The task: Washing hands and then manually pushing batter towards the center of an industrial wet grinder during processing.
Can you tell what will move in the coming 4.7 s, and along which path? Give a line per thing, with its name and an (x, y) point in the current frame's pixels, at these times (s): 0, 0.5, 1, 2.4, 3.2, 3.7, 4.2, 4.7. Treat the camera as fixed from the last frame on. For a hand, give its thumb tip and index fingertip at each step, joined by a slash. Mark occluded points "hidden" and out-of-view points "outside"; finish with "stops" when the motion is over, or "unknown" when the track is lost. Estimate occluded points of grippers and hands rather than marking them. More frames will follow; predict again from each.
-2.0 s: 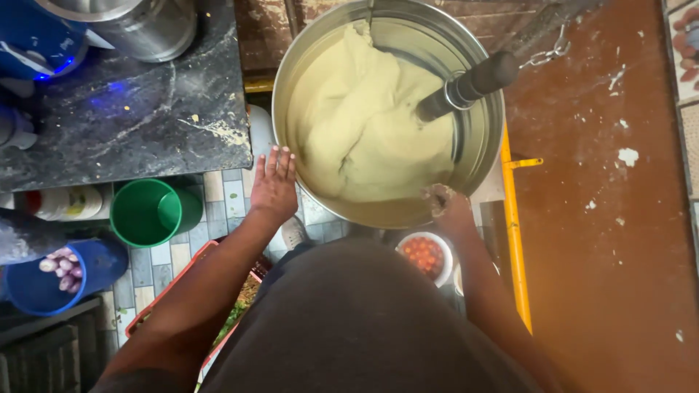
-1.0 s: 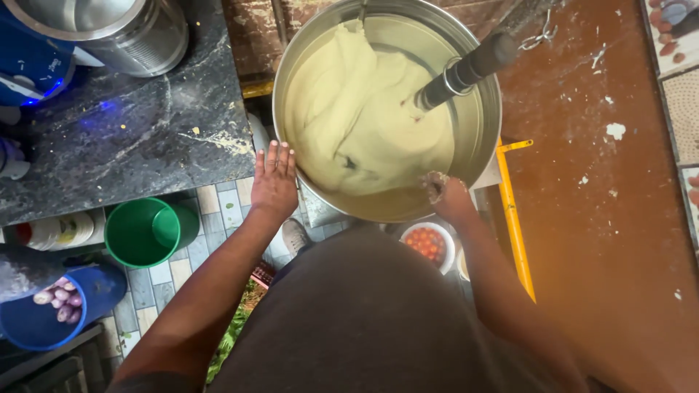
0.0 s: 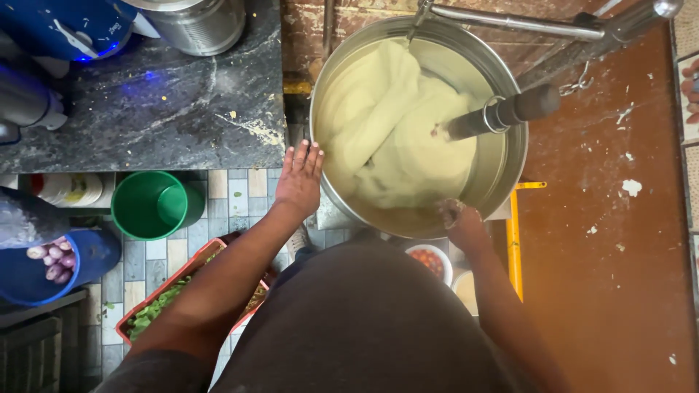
right hand: (443, 212)/(440, 205) (438, 208)/(437, 204) (440, 208)/(442, 206) (422, 190)/(420, 186) (422, 199)/(423, 195) (421, 199)/(423, 179) (419, 198)/(417, 187) (419, 195)/(417, 188)

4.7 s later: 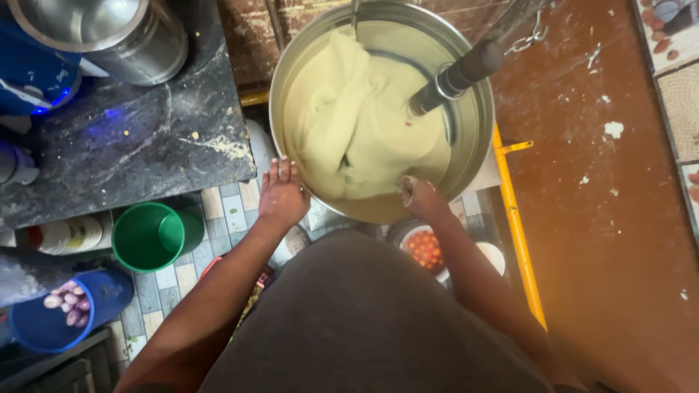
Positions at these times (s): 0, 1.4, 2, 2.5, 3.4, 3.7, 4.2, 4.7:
left hand: (305, 188)/(292, 162) (326, 199)/(307, 162) (322, 218)/(309, 172) (323, 210)/(301, 168) (330, 191)/(304, 157) (330, 198)/(305, 165) (334, 201)/(307, 165) (190, 111)/(197, 106)
right hand: (403, 191)/(400, 183) (400, 187)/(408, 175) (387, 181)/(395, 175) (392, 184)/(398, 182) (410, 182)/(408, 175) (403, 182)/(398, 174) (405, 173)/(403, 165) (412, 173)/(414, 164)

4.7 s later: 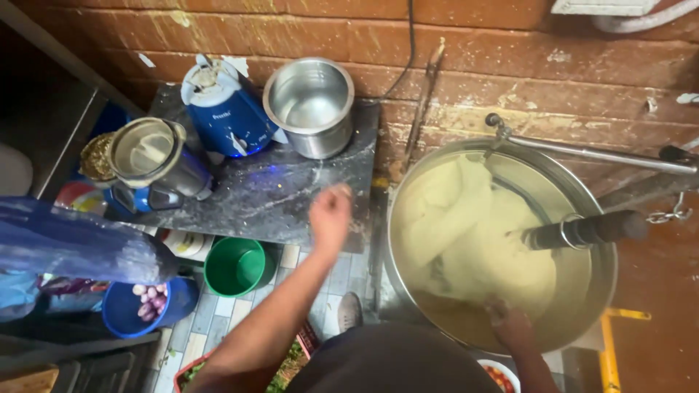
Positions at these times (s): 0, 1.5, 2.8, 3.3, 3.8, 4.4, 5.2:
left hand: (345, 196)/(349, 195) (285, 118)/(291, 128) (420, 271)/(423, 268) (299, 149)/(300, 158) (178, 171)/(193, 180) (221, 198)/(228, 203) (345, 279)/(350, 274)
right hand: (489, 310)/(491, 303) (464, 332)/(463, 324) (413, 296)/(408, 293) (429, 317)/(424, 302) (442, 317)/(450, 319) (463, 364)/(452, 362) (409, 333)/(414, 328)

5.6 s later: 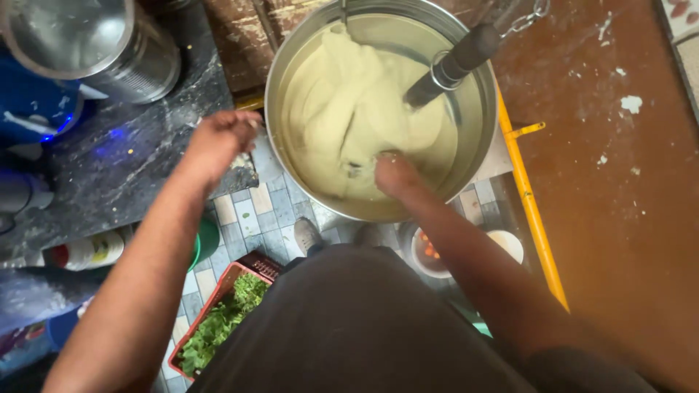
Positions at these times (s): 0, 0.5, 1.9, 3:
left hand: (253, 125)/(259, 120) outside (305, 168)/(312, 158) (343, 164)/(345, 164)
right hand: (381, 171)/(381, 168) (386, 155)/(394, 148) (357, 174)/(355, 182) (403, 168)/(398, 168)

